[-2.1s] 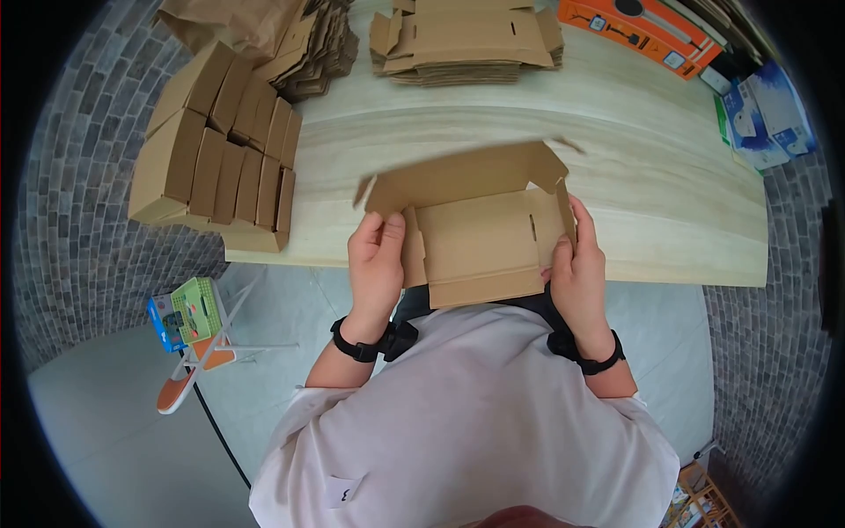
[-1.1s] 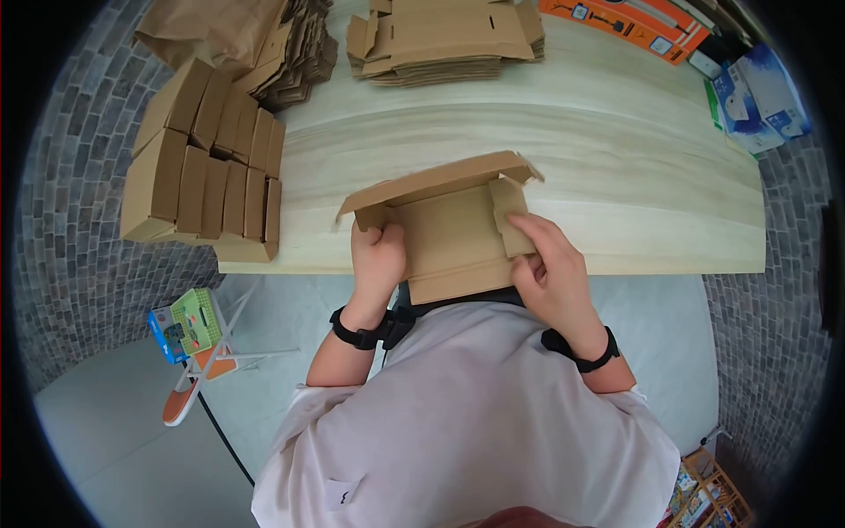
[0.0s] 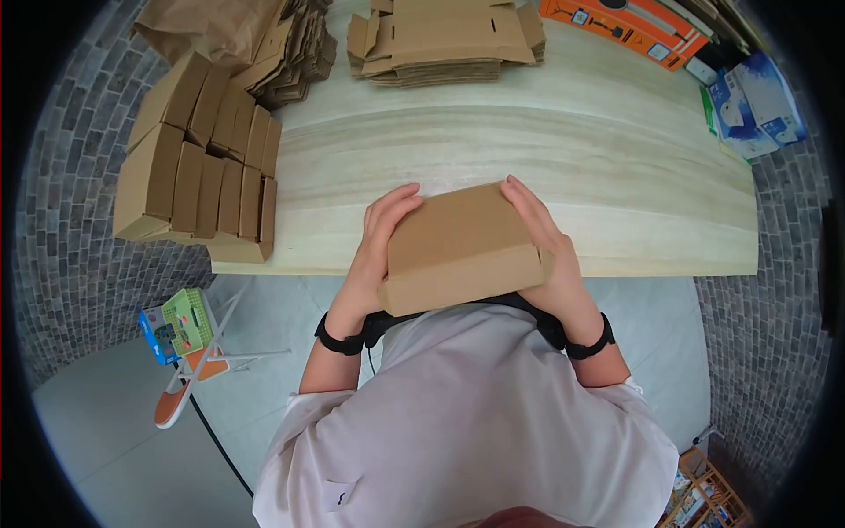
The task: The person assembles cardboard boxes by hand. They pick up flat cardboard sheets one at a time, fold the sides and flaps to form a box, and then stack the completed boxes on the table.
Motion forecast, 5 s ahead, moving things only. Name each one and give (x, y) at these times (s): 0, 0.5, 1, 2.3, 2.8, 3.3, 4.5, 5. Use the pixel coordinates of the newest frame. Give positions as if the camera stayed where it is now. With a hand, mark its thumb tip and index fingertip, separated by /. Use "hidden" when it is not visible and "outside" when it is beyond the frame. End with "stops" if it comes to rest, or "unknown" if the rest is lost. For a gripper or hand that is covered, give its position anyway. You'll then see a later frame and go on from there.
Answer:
brown cardboard box: (459, 246) (464, 275) (461, 271) (446, 220) (449, 221) (449, 222) (453, 224) (453, 229)
left hand: (430, 264)/(421, 200) (412, 306)/(445, 270) (430, 278)/(419, 233) (391, 219)/(368, 171) (395, 222)/(371, 171) (396, 222)/(374, 171) (375, 259)/(395, 207) (399, 233)/(396, 204)
right hand: (508, 252)/(504, 186) (529, 296)/(500, 237) (507, 321)/(502, 238) (534, 218)/(503, 175) (523, 234)/(504, 191) (531, 225)/(505, 185) (531, 232)/(511, 198) (519, 228)/(510, 198)

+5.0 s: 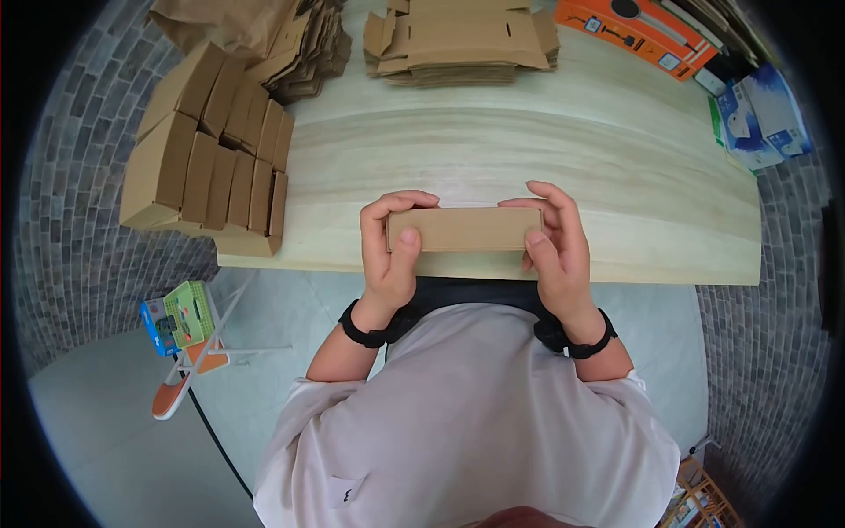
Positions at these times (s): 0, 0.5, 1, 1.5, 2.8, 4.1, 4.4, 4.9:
brown cardboard box: (465, 230) (463, 201) (353, 120) (142, 79) (161, 86) stops
brown cardboard box: (461, 29) (461, 29) (461, 29) (461, 29) (460, 18) (469, 205) (464, 217) (472, 213)
left hand: (413, 231)/(410, 202) (405, 231)/(379, 189) (282, 258)/(223, 185) (83, 128)/(100, 101) (394, 41)/(373, 25) (378, 249)/(358, 193) (393, 274)/(392, 224) (434, 272)/(411, 252)
right hand: (530, 231)/(522, 201) (525, 248)/(532, 212) (460, 217)/(471, 105) (132, 110)/(150, 70) (555, 47)/(567, 33) (559, 219)/(564, 188) (552, 254)/(573, 197) (566, 245)/(565, 209)

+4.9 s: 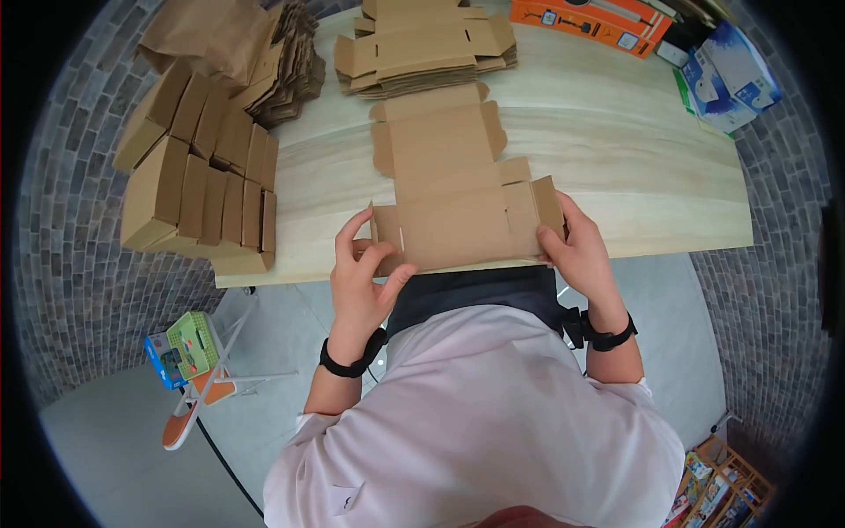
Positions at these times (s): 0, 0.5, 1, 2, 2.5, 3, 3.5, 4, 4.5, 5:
brown cardboard box: (449, 207) (451, 198) (457, 202) (447, 199) (446, 196) (448, 178) (451, 166) (453, 149) (451, 161) (456, 171)
left hand: (420, 269)/(395, 252) (409, 244)/(387, 256) (430, 272)/(393, 264) (420, 273)/(402, 266) (409, 257)/(380, 245) (414, 243)/(374, 207) (425, 232)/(382, 167) (435, 222)/(399, 164) (442, 239)/(418, 182) (426, 212)/(415, 183)
right hand: (545, 227)/(540, 194) (553, 237)/(559, 171) (515, 271)/(516, 211) (546, 278)/(537, 220) (522, 242)/(538, 220) (522, 219)/(543, 185) (523, 194)/(542, 150) (525, 181)/(526, 131) (493, 185)/(504, 140) (505, 179)/(515, 139)

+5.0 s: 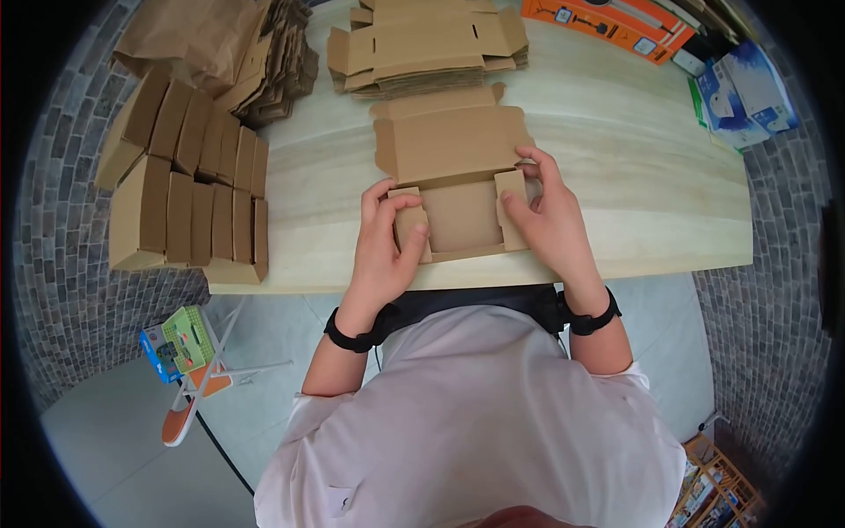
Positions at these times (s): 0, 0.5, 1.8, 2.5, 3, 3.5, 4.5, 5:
brown cardboard box: (459, 195) (461, 227) (461, 229) (457, 254) (457, 252) (453, 249) (457, 260) (457, 258)
left hand: (425, 229)/(414, 197) (413, 242)/(415, 212) (407, 247)/(387, 190) (429, 241)/(407, 186) (421, 236)/(418, 196) (416, 232)/(416, 196) (422, 256)/(423, 215) (407, 257)/(399, 215)
right hand: (510, 197)/(522, 152) (504, 218)/(516, 173) (514, 224)/(536, 161) (499, 249)/(510, 170) (506, 248)/(500, 179) (507, 244)/(493, 177) (510, 247)/(495, 205) (520, 235)/(503, 195)

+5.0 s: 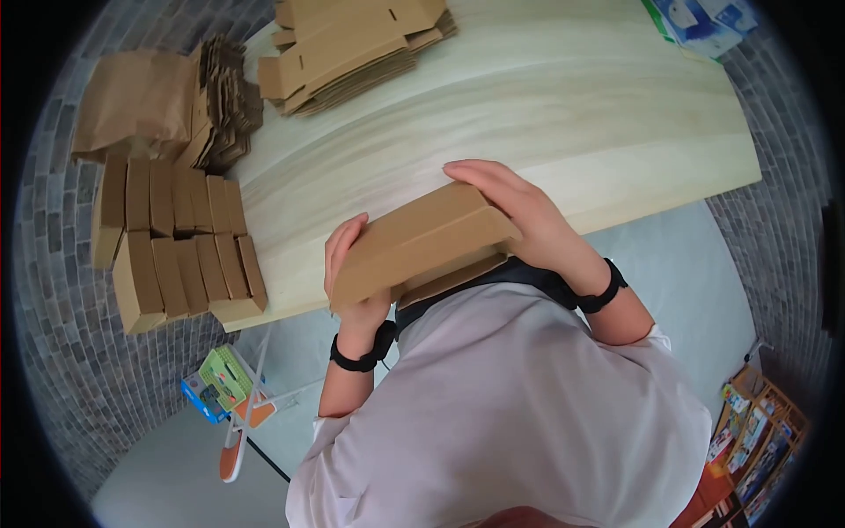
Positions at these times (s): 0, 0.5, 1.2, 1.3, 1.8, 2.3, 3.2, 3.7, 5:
brown cardboard box: (425, 247) (425, 257) (424, 242) (428, 245) (440, 245) (438, 243) (405, 167) (394, 183) (408, 195)
left hand: (380, 256)/(359, 219) (385, 253)/(362, 220) (371, 248)/(361, 213) (367, 250)/(366, 218) (354, 278)/(373, 253) (396, 309)/(418, 288) (370, 182)/(343, 134) (340, 191)/(320, 154) (342, 191)/(344, 162)
right hand: (486, 206)/(452, 170) (496, 222)/(449, 178) (487, 215)/(478, 195) (493, 211)/(479, 193) (502, 216)/(473, 201) (520, 273)/(472, 250) (461, 153)/(438, 115) (480, 156)/(458, 123) (484, 180)/(461, 149)

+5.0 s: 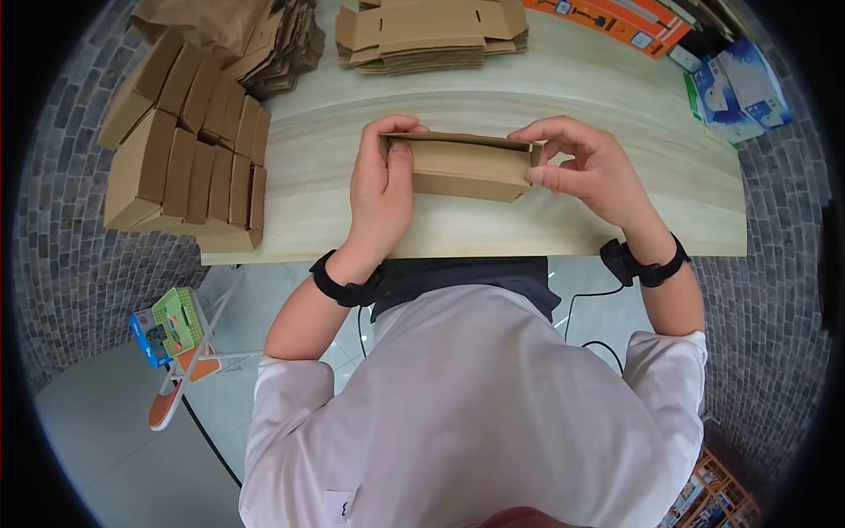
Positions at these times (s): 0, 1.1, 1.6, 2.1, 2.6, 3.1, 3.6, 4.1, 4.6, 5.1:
brown cardboard box: (462, 166) (459, 167) (463, 164) (464, 163) (461, 125) (245, 111) (108, 168) (119, 164) stops
left hand: (398, 144)/(410, 119) (408, 174)/(411, 127) (408, 186)/(423, 151) (414, 186)/(421, 154) (389, 158)/(373, 110) (178, 245)/(118, 170) (72, 222)/(76, 201) (184, 296)/(167, 272) (344, 30)/(330, 12) (351, 34)/(339, 18)
right hand: (534, 174)/(521, 142) (525, 191)/(517, 142) (531, 183)/(513, 154) (531, 186)/(514, 155) (543, 150)/(541, 111) (425, 109)/(442, 94) (87, 181)/(117, 163) (277, 90)/(291, 86) (541, 25)/(547, 10) (515, 20)/(526, 22)

